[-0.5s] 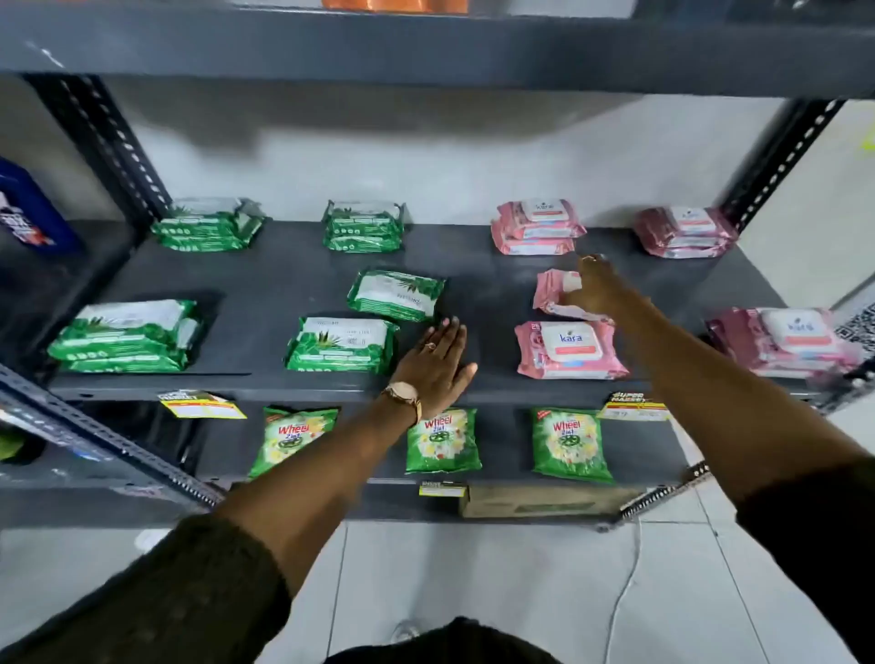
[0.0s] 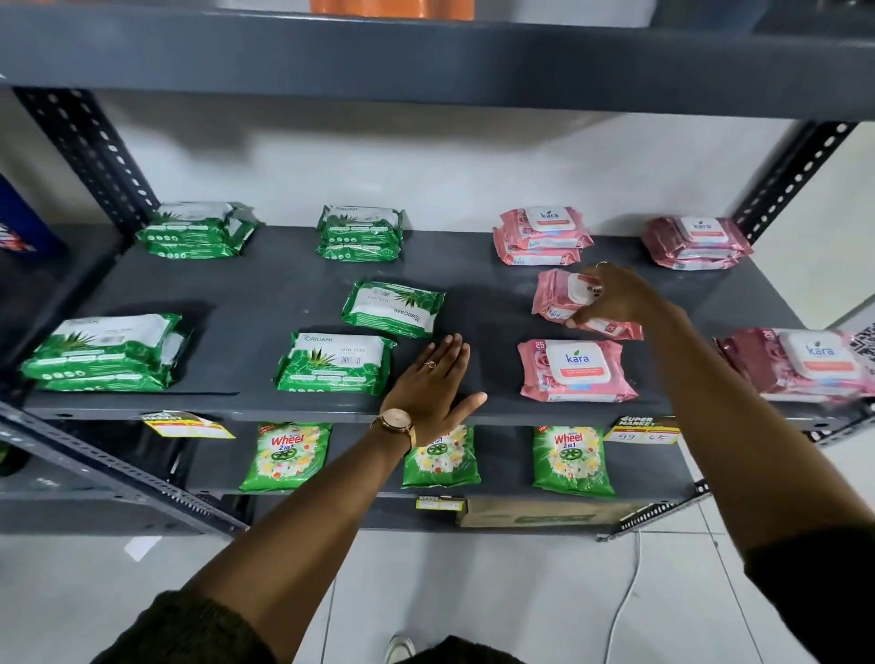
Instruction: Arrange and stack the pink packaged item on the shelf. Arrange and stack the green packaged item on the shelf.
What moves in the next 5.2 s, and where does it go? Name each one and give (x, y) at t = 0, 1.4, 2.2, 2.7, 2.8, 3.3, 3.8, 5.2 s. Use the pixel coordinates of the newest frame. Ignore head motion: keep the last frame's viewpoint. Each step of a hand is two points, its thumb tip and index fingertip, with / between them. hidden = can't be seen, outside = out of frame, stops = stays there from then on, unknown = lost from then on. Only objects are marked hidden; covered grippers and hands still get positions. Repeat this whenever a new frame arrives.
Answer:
pink Kara wipes pack: (584, 304) (593, 363) (577, 356) stops
green wipes pack: (394, 308) (394, 308) (394, 308) (394, 308) (394, 308) (398, 309) (341, 340) (330, 353)
left hand: (482, 394)/(464, 342) (481, 395)/(464, 342) (482, 395)/(464, 342) (477, 390)/(471, 346) (466, 362)/(471, 332) (392, 335)/(417, 282) (339, 371)/(354, 322) (344, 384)/(348, 332)
right hand: (570, 329)/(582, 281) (622, 356)/(564, 327) (581, 376)/(572, 318) (552, 357)/(560, 307) (515, 349)/(523, 307) (436, 392)/(458, 347) stops

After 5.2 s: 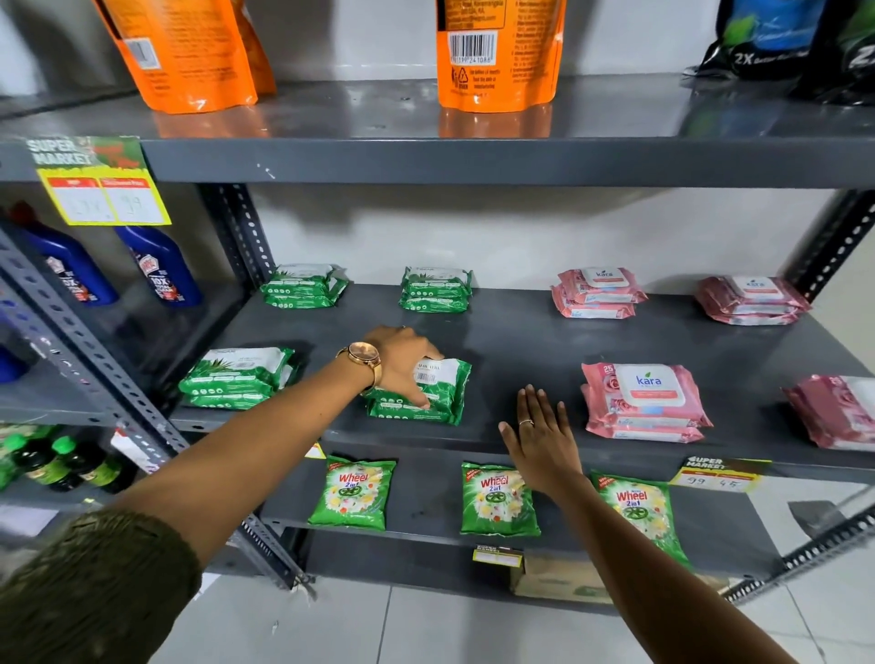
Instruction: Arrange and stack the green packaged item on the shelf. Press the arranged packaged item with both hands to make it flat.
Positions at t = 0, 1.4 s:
green wipes pack: (420, 381) (423, 363)
left hand: (432, 406)/(433, 364) (452, 364)/(433, 325)
right hand: (508, 425)/(525, 390) (626, 378)/(643, 350)

